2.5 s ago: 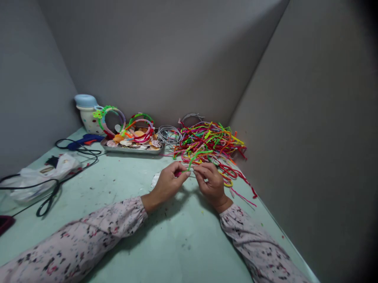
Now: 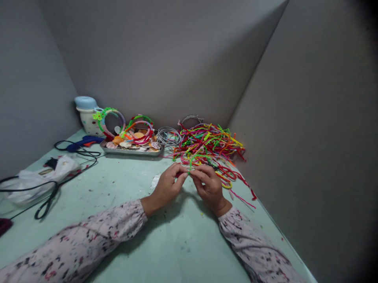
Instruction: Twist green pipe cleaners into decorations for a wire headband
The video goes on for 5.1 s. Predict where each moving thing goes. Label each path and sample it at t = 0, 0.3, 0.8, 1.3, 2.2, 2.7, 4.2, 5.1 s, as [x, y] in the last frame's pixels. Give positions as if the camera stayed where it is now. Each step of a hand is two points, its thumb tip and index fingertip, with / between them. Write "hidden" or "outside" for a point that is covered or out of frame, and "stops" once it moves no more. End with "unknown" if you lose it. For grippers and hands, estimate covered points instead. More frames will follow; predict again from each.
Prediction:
green pipe cleaner: [191, 160] [190, 161] [189, 164] [188, 168] [188, 169] [189, 170] [185, 176] [187, 183]
left hand: [186, 174]/[188, 175] [186, 174]/[188, 176] [186, 175]/[187, 176] [186, 175]/[187, 176] [187, 176]/[187, 176] [187, 175]/[187, 176] [176, 164]/[179, 163] [184, 170]/[185, 174]

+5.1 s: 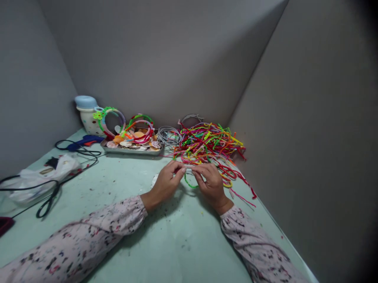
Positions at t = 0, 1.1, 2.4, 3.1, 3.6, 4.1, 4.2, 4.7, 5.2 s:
green pipe cleaner: [187, 182] [189, 182] [190, 182] [195, 182] [202, 173] [202, 172] [201, 173] [199, 166] [195, 162]

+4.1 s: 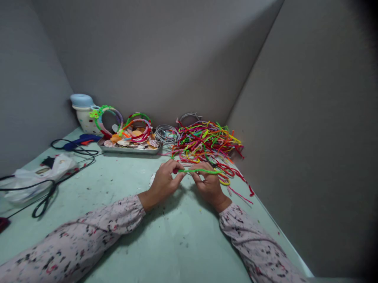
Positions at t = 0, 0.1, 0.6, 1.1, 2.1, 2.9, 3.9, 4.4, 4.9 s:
green pipe cleaner: [200, 171] [199, 171] [197, 164] [193, 160] [192, 159] [192, 160] [190, 161] stops

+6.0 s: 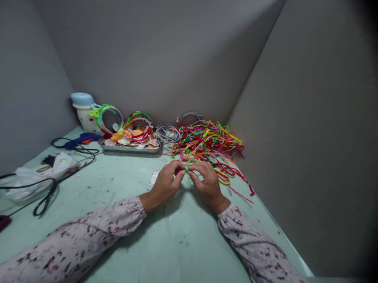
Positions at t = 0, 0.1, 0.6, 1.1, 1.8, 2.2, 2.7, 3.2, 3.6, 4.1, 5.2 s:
green pipe cleaner: [188, 164] [188, 164] [187, 167] [188, 170] [188, 169] [188, 172] [189, 175] [189, 174] [190, 175] [186, 172] [186, 177]

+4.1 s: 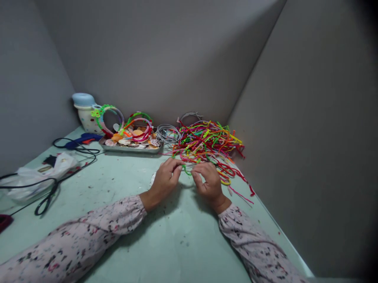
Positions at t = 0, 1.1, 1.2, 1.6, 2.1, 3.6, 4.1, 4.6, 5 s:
green pipe cleaner: [186, 171] [186, 177] [186, 177] [186, 179] [187, 179] [189, 178] [190, 178] stops

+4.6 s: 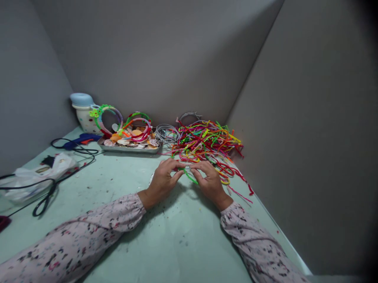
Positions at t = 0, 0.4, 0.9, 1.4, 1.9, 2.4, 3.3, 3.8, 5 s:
green pipe cleaner: [190, 177] [191, 176] [194, 176] [196, 166] [198, 167] [198, 168] [196, 166] [193, 166] [192, 165]
left hand: [184, 170]/[185, 168] [184, 171]/[184, 169] [184, 171]/[184, 171] [184, 173]/[183, 174] [184, 171]/[185, 169] [184, 172]/[184, 173] stops

